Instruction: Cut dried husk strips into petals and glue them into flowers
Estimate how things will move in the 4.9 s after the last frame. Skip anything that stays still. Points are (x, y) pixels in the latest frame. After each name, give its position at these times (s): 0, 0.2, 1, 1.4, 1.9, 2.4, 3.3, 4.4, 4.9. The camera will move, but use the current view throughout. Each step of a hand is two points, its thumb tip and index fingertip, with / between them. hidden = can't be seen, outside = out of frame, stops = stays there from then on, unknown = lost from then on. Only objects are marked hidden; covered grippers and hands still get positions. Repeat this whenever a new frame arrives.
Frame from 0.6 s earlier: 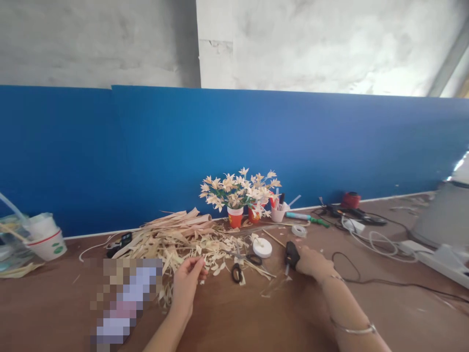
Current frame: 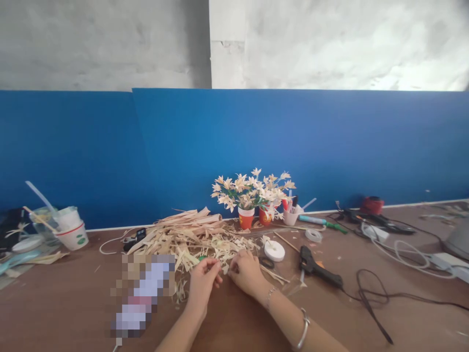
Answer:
right hand: (233, 272)/(231, 272) (234, 271)/(231, 269) (231, 260)/(229, 262) (228, 260)/(227, 264) (229, 261)/(228, 264) (229, 261)/(229, 263) (229, 261)/(229, 264) (229, 261)/(228, 263) (230, 262)/(229, 258)

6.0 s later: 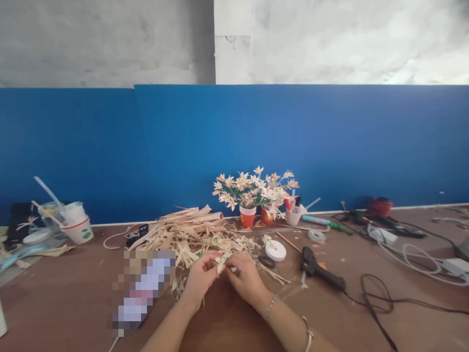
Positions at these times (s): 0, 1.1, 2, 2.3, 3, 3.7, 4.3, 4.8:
left hand: (225, 265)/(223, 261) (223, 270)/(222, 272) (224, 273)/(223, 275) (225, 273)/(223, 275) (226, 272)/(223, 276) (226, 273)/(223, 277) (227, 271)/(225, 264) (228, 266)/(221, 270)

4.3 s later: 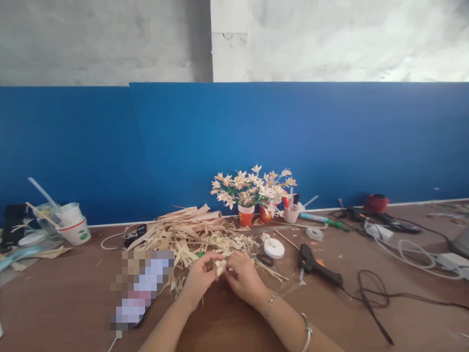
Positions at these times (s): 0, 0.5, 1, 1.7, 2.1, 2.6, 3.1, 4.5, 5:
black hot glue gun: (314, 265) (314, 265) (314, 265) (310, 260) (315, 249) (248, 264) (243, 271) stops
right hand: (227, 270)/(224, 274) (227, 267)/(227, 274) (225, 270)/(224, 274) (325, 270)/(316, 259) (321, 258)/(318, 248) (251, 266)/(249, 266) (249, 274)/(244, 270) stops

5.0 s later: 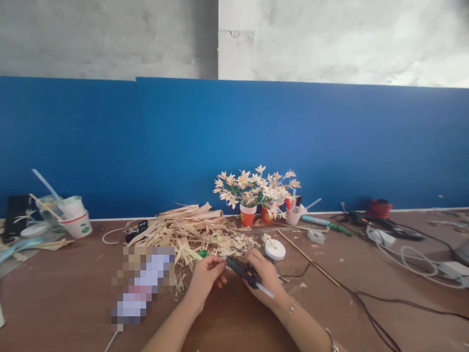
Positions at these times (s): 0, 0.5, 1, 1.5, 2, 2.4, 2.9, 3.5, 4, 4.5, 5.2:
black hot glue gun: (244, 271) (244, 271) (244, 271) (244, 271) (245, 271) (247, 270) (264, 249) (308, 259) (317, 268) stops
left hand: (228, 263)/(224, 265) (229, 263)/(225, 265) (228, 263)/(225, 265) (229, 262)/(226, 266) (228, 262)/(225, 265) (228, 266)/(227, 268) (228, 264)/(225, 266) (223, 259)/(220, 255) (220, 257)/(218, 254) (221, 259)/(219, 254) (225, 265)/(223, 260)
right hand: (249, 274)/(247, 272) (249, 274)/(247, 272) (250, 274)/(248, 272) (250, 275)/(247, 273) (250, 274)/(248, 272) (250, 270)/(246, 267) (271, 260)/(267, 247) (309, 264)/(306, 257) (228, 265)/(231, 267) (234, 256)/(229, 252) (229, 259)/(223, 261)

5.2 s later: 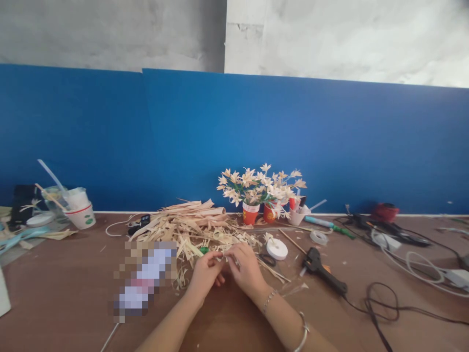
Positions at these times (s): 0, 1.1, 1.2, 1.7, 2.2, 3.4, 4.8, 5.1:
left hand: (227, 262)/(224, 257) (229, 262)/(226, 259) (229, 262)/(226, 259) (226, 257)/(224, 254) (227, 258)/(223, 257) (220, 260)/(222, 261) (219, 261)/(221, 263) (222, 265)/(226, 268)
right hand: (230, 257)/(224, 258) (230, 256)/(227, 258) (230, 256)/(227, 258) (233, 257)/(231, 255) (226, 259)/(224, 266) (228, 265)/(223, 266) (234, 254)/(230, 253) (230, 256)/(232, 263)

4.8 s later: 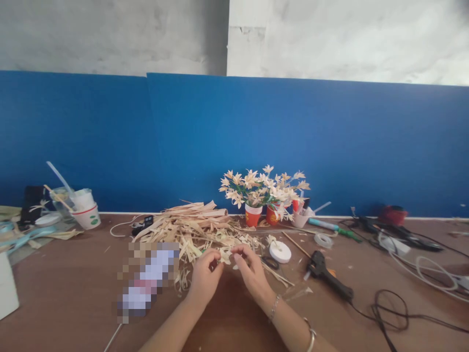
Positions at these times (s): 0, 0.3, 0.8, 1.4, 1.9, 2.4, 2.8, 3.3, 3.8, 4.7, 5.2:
left hand: (221, 263)/(224, 265) (224, 267)/(229, 270) (224, 265)/(227, 270) (223, 264)/(226, 269) (224, 266)/(227, 272) (222, 261)/(224, 265) (220, 261)/(222, 263) (223, 260)/(223, 264) (227, 261)/(226, 256) (227, 257)/(225, 262) (232, 260)/(229, 264)
right hand: (236, 256)/(232, 256) (233, 258)/(235, 265) (232, 259)/(235, 265) (232, 265)/(232, 265) (229, 263)/(228, 269) (231, 262)/(229, 258) (228, 261)/(229, 272) (234, 257)/(230, 261) (229, 263)/(226, 271) (282, 244)/(277, 243) (331, 276)/(325, 266)

